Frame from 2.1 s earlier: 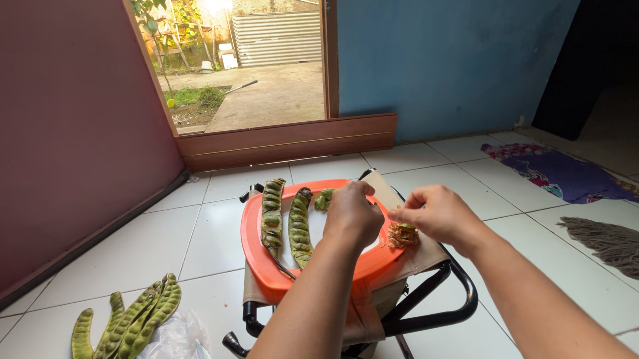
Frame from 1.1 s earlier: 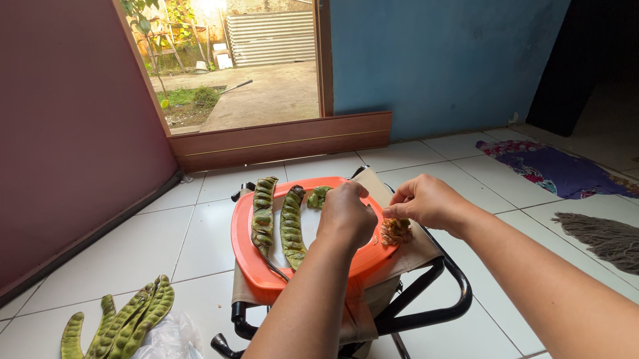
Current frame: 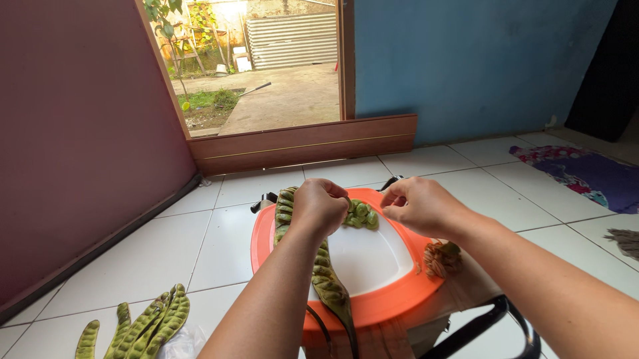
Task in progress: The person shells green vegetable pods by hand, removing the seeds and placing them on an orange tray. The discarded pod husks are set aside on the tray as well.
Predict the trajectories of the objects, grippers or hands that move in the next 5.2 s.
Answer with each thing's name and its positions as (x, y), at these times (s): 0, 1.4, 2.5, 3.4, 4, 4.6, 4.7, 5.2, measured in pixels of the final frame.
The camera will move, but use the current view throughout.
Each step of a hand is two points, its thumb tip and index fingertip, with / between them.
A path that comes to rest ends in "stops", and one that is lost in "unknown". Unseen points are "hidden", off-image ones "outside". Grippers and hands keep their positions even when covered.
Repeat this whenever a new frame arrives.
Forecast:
split-open green bean pod: (284, 221) (284, 221) (284, 221) (285, 245) stops
left hand: (343, 203)/(345, 198) (354, 205)/(357, 204) (272, 228)/(278, 215) (268, 251)/(271, 253) (272, 254)/(275, 256) stops
right hand: (384, 211)/(385, 205) (380, 212)/(367, 208) (344, 233)/(337, 228) (292, 256)/(293, 241) (295, 265)/(292, 252) (292, 263)/(291, 252) (294, 264)/(294, 252) (290, 268)/(291, 256)

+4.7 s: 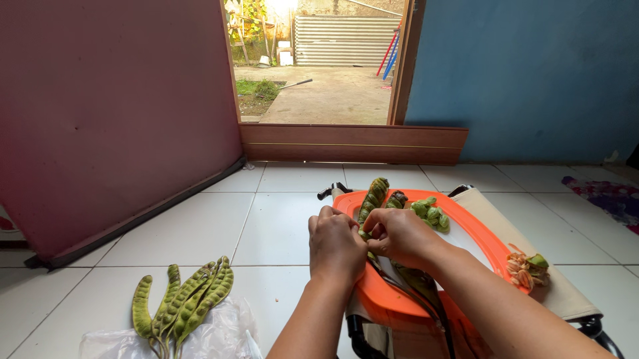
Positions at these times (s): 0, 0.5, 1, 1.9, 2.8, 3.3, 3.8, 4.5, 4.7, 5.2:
green bean seed with orange skin: hidden hidden hidden hidden hidden hidden (388, 208) (414, 209) (424, 217) (433, 219)
left hand: (354, 229)/(355, 234) (357, 229)/(356, 233) (356, 229)/(355, 231) (373, 237)/(356, 234) (363, 232)/(364, 232) (358, 233)/(362, 233) (358, 232)/(356, 229) (397, 214)/(399, 201) (411, 220)/(408, 206) (429, 220)/(423, 221)
right hand: (371, 243)/(370, 232) (366, 246)/(368, 235) (369, 244)/(366, 230) (380, 217)/(371, 216) (367, 227)/(364, 218) (373, 223)/(369, 221) (391, 209)/(386, 201) (422, 215)/(419, 205) (430, 221)/(425, 210) (443, 229)/(441, 221)

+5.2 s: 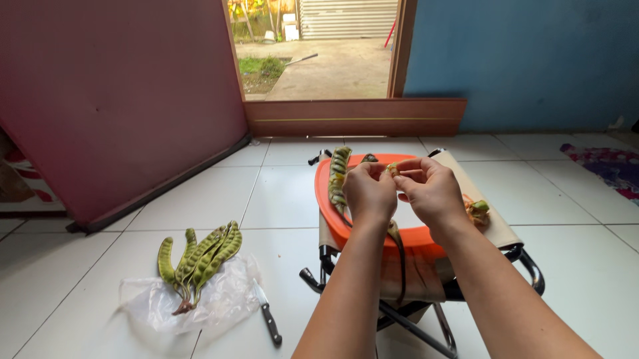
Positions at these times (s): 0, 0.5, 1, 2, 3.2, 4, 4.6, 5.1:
green bean seed with orange skin: (391, 170) (388, 175) (390, 184) (391, 180) (394, 182) (390, 177) stops
left hand: (388, 170)/(385, 173) (396, 173)/(385, 175) (388, 183)/(388, 181) (385, 175)/(392, 183) (387, 184)/(395, 184) (385, 176)/(393, 180) (387, 178)/(393, 186) (385, 170)/(398, 177)
right hand: (398, 176)/(398, 171) (412, 188)/(402, 157) (395, 183)/(397, 172) (396, 174)/(390, 173) (402, 179)/(396, 175) (398, 174)/(393, 174) (397, 177)/(392, 180) (398, 172)/(394, 177)

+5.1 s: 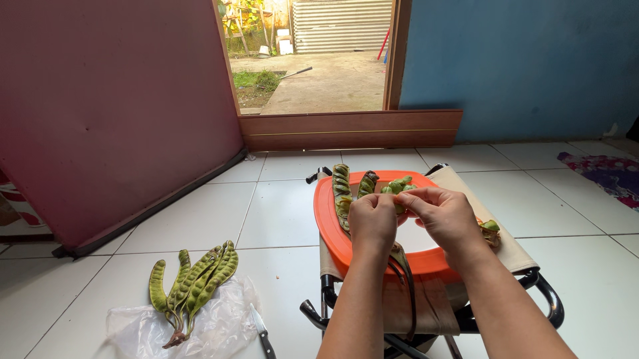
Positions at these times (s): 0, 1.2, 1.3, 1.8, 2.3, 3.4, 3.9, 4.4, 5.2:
green bean seed with orange skin: (396, 200) (385, 194) (381, 193) (383, 188) (384, 189) (377, 187) (379, 188) (382, 185) (402, 191)
left hand: (389, 193)/(403, 201) (373, 181)/(385, 194) (368, 183)/(383, 192) (380, 186)/(377, 180) (381, 180)/(377, 178) (368, 178)/(373, 187) (369, 182)/(378, 187) (371, 179)/(378, 183) (390, 193)/(397, 184)
right hand: (403, 195)/(399, 200) (411, 194)/(409, 187) (410, 195)/(408, 187) (405, 193)/(409, 177) (418, 190)/(418, 173) (416, 178)/(419, 151) (417, 180)/(417, 158) (404, 176)/(402, 168) (415, 189)/(409, 193)

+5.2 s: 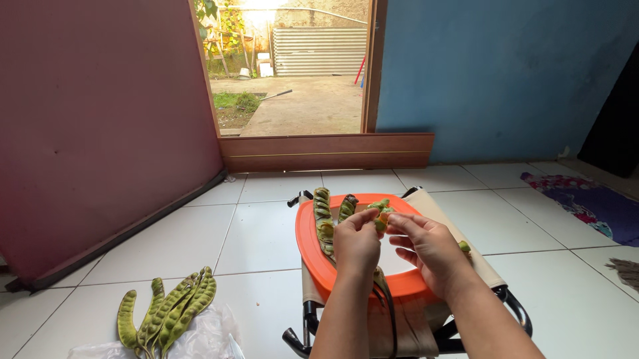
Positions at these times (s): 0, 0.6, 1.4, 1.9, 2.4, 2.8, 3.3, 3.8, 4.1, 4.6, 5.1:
left hand: (371, 220)/(378, 211) (371, 226)/(370, 216) (375, 227)/(372, 216) (387, 225)/(380, 218) (383, 226)/(379, 213) (383, 228)/(377, 215) (384, 226)/(379, 215) (383, 228)/(380, 217) (385, 228)/(382, 219) (380, 231)/(379, 218) (380, 234)/(380, 222)
right hand: (395, 216)/(389, 220) (391, 224)/(383, 232) (393, 221)/(386, 230) (396, 223)/(384, 231) (400, 219)/(389, 223) (390, 221)/(383, 217) (390, 221)/(383, 219) (394, 218)/(384, 221) (391, 220)/(383, 222) (397, 217)/(383, 225) (389, 221)/(385, 230)

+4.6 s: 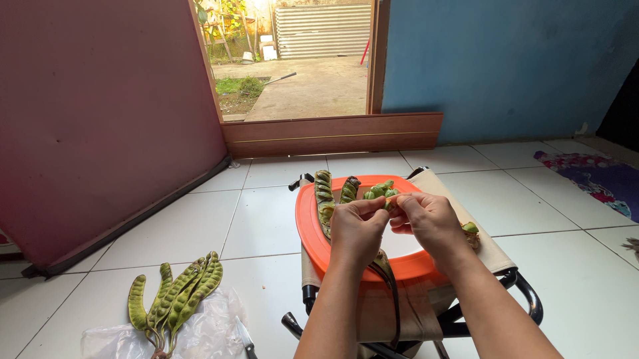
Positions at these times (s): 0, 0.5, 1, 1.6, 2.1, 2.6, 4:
green bean seed with orange skin: (388, 203) (389, 208) (389, 208) (388, 208) (391, 202) (389, 199) (375, 194)
left hand: (383, 209)/(382, 197) (382, 212)/(383, 200) (386, 212)/(388, 198) (385, 212)/(386, 201) (381, 207)/(385, 196) (383, 203)/(387, 196) (365, 195)/(365, 184)

